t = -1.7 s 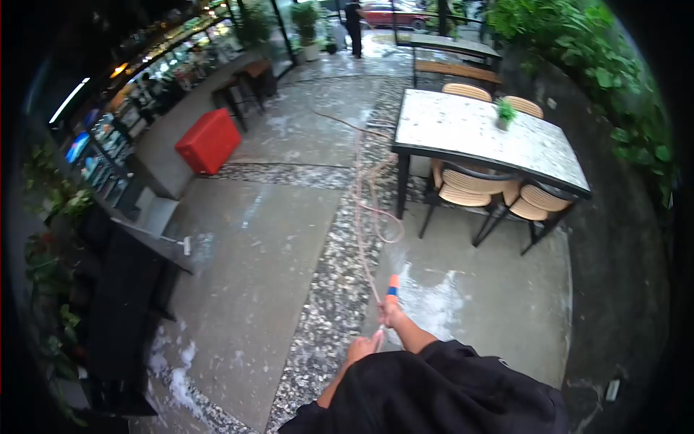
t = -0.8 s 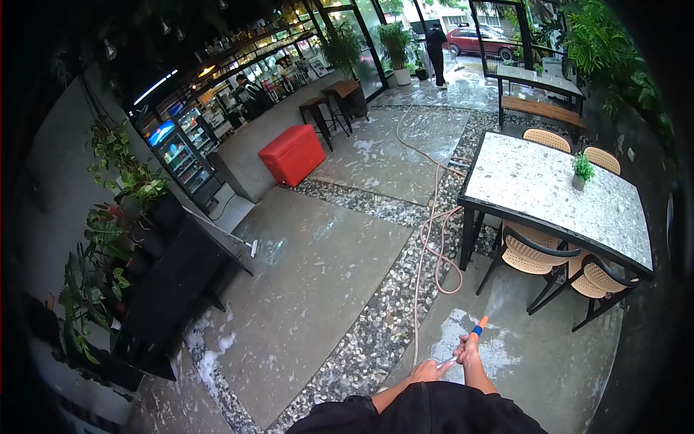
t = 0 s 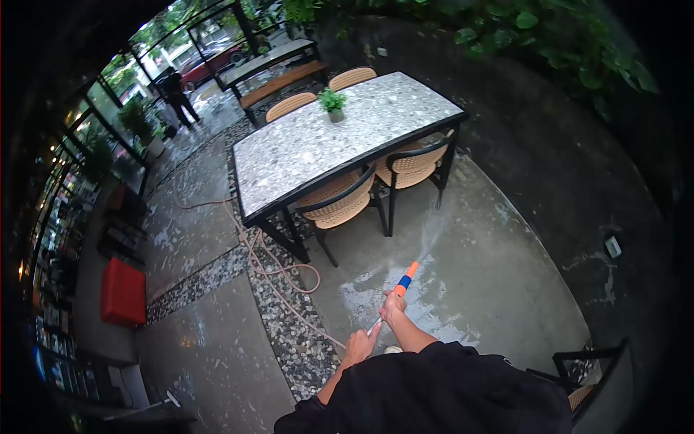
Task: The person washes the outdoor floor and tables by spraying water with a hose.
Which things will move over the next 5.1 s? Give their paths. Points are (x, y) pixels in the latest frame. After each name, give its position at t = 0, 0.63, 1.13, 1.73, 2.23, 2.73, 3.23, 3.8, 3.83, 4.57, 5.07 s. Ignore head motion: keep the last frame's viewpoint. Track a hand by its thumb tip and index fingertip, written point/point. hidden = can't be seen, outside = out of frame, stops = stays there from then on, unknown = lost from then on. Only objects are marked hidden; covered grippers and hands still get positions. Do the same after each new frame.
garden hose with orange and blue spray nozzle: (406, 280) (362, 299) (153, 284) (201, 260) (187, 317) outside outside outside outside outside outside
left hand: (377, 326)/(365, 339) (338, 336)/(330, 336) (144, 319)/(142, 319) (191, 294)/(191, 293) (186, 325)/(181, 324) outside (402, 412)/(399, 406) outside outside outside outside
right hand: (386, 292)/(389, 297) (367, 287)/(360, 298) (161, 268)/(157, 281) (213, 255)/(213, 261) (189, 312)/(189, 314) (196, 431)/(191, 427) outside outside outside outside outside

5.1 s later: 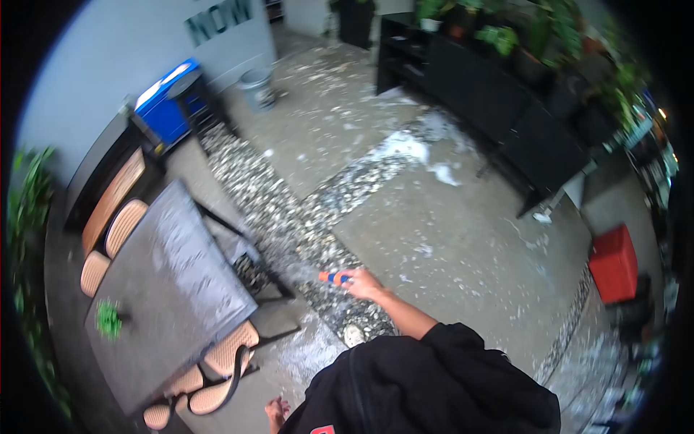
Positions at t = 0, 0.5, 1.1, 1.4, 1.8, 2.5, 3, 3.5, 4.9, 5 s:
garden hose with orange and blue spray nozzle: (334, 279) (464, 306) (496, 404) (491, 430) (475, 417) outside (453, 403) outside outside outside
left hand: (279, 395)/(281, 397) (304, 341)/(303, 343) (342, 382)/(339, 383) (357, 384)/(353, 385) (404, 363)/(401, 364) (356, 349)/(352, 350) (350, 344)/(346, 345) (356, 342)/(352, 342) (470, 413)/(468, 409) (472, 410)/(468, 407)
right hand: (345, 285)/(341, 274) (463, 314)/(467, 309) (494, 406)/(495, 407) (486, 433)/(486, 433) (469, 427)/(469, 427) outside (448, 416)/(451, 412) outside outside outside

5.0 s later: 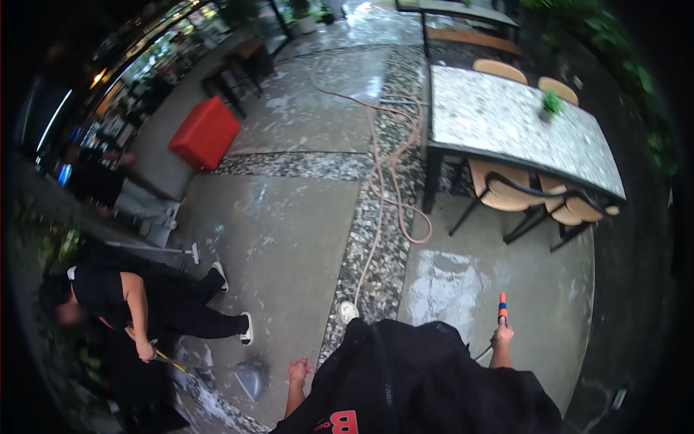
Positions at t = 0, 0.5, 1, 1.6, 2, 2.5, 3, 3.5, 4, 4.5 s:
garden hose with orange and blue spray nozzle: (502, 307) (371, 168) (341, 124) (347, 102) (340, 92) (337, 66) (266, 106) (287, 128) (291, 122) (287, 92)
left hand: (304, 357)/(304, 360) (285, 342)/(288, 347) (250, 291)/(253, 295) (258, 265)/(261, 270) (295, 188)/(287, 200) (313, 138)/(296, 141) (279, 154)/(262, 154) (280, 203)/(278, 205) (293, 186)/(292, 191) (304, 142)/(302, 148)
right hand: (503, 317)/(502, 321) (372, 179)/(381, 169) (341, 125)/(341, 131) (345, 94)/(344, 99) (342, 86)/(339, 89) (334, 62)/(331, 67) (272, 92)/(268, 106) (292, 124)/(290, 131) (296, 120)/(295, 124) (297, 92)/(297, 95)

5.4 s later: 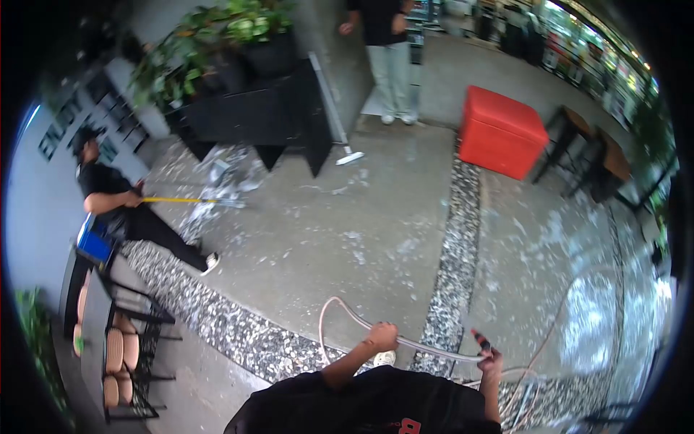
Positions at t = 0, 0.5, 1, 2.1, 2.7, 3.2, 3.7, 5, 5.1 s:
garden hose with orange and blue spray nozzle: (481, 342) (501, 345) (564, 417) hidden outside outside (516, 433) outside outside
left hand: (393, 339)/(388, 334) (403, 381)/(399, 378) (487, 424)/(484, 418) unknown
right hand: (492, 343)/(488, 342) (509, 347)/(507, 350) (559, 413)/(555, 418) unknown

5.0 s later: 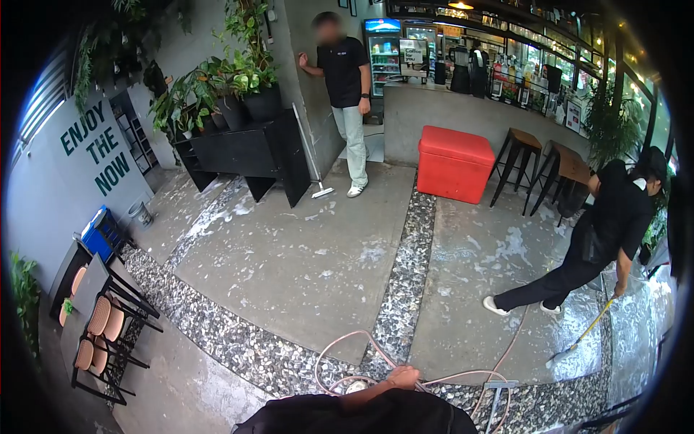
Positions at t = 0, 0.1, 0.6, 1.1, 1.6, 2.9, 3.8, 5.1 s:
garden hose with orange and blue spray nozzle: (423, 387) (422, 387) (414, 384) (408, 384) outside outside outside hidden
left hand: (415, 383)/(412, 380) (413, 384)/(409, 381) (404, 380)/(402, 377) (397, 377)/(396, 374) (406, 376)/(403, 370) (421, 379)/(418, 372) (424, 377)/(421, 371) unknown
right hand: (506, 395)/(508, 393) (506, 397)/(507, 394) (506, 401)/(507, 398) outside outside outside unknown

